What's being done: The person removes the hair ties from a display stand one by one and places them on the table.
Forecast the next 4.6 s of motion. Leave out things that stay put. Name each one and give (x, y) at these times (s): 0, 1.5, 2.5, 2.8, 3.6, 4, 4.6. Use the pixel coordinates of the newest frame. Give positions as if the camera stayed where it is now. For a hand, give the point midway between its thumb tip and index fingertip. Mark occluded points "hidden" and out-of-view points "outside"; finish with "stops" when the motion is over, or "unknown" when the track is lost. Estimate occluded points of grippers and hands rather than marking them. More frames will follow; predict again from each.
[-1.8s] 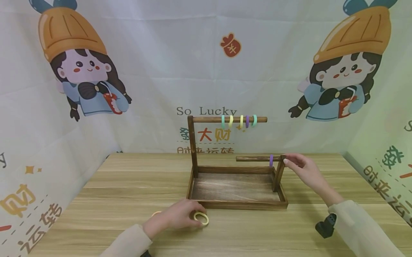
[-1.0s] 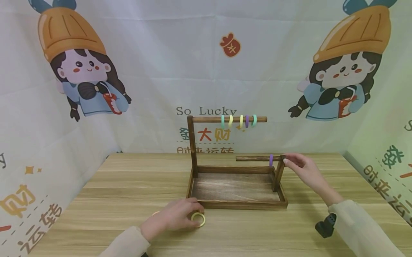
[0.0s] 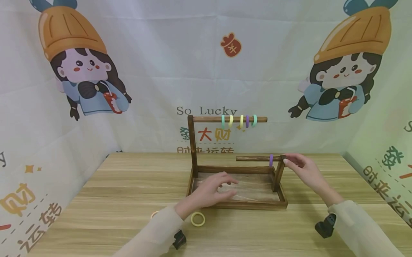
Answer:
purple hair tie: (271, 161) (271, 161) (271, 161) (271, 161) (271, 160) (271, 159) (260, 159)
left hand: (230, 183) (245, 153) (258, 156) (262, 157) (264, 158) (263, 160) (254, 160)

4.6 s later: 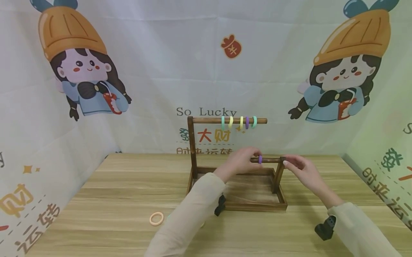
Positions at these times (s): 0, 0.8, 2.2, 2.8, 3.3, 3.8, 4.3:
purple hair tie: (260, 160) (248, 159) (229, 163) (225, 174) (223, 189) (223, 201) (222, 215)
left hand: (254, 161) (242, 160) (227, 162) (224, 174) (223, 185) (221, 197) (219, 211)

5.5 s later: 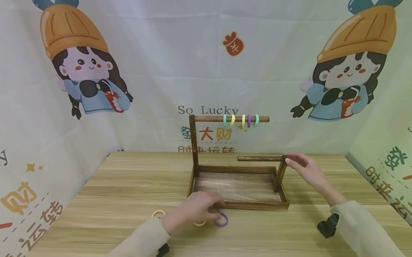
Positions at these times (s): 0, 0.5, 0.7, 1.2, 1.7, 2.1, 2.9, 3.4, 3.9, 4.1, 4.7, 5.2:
mint green hair tie: (257, 119) (257, 119) (257, 119) (257, 119) (257, 119) (257, 119) (257, 119) (258, 119) (261, 119) (264, 119) (273, 118) (281, 121)
left hand: (217, 204) (199, 183) (191, 180) (190, 182) (189, 185) stops
right hand: (275, 155) (280, 144) (280, 141) (276, 131) (264, 120) (252, 119) (246, 120) (245, 121) (248, 120) (250, 120) (258, 120) (266, 120)

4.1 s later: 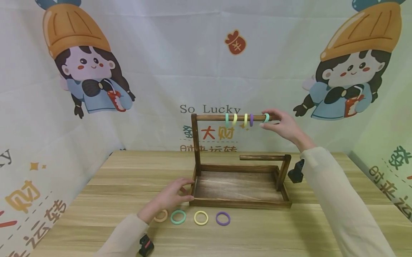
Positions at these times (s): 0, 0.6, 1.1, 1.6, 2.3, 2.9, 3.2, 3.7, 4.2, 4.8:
mint green hair tie: (267, 119) (276, 117) (283, 120) (289, 125) (289, 144) (280, 165) (275, 176) (268, 188) (262, 198) (256, 209)
right hand: (253, 119) (261, 119) (269, 119) (274, 123) (275, 141) (267, 161) (262, 171) (255, 183) (251, 192) (245, 202)

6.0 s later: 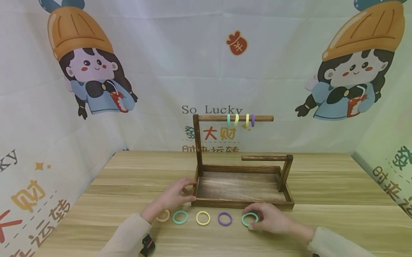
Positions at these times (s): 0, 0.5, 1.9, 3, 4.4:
right hand: (238, 213) (242, 206) (264, 147) (257, 115) (243, 119)

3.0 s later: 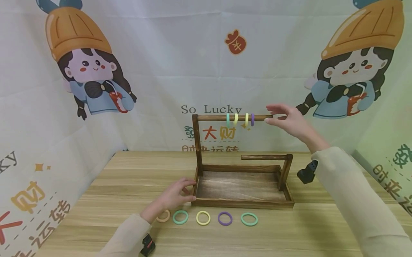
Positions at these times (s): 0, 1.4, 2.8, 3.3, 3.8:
purple hair tie: (252, 120) (252, 118) (261, 116) (271, 115) (278, 115)
right hand: (257, 114) (242, 119) (250, 118) (259, 117) (265, 116)

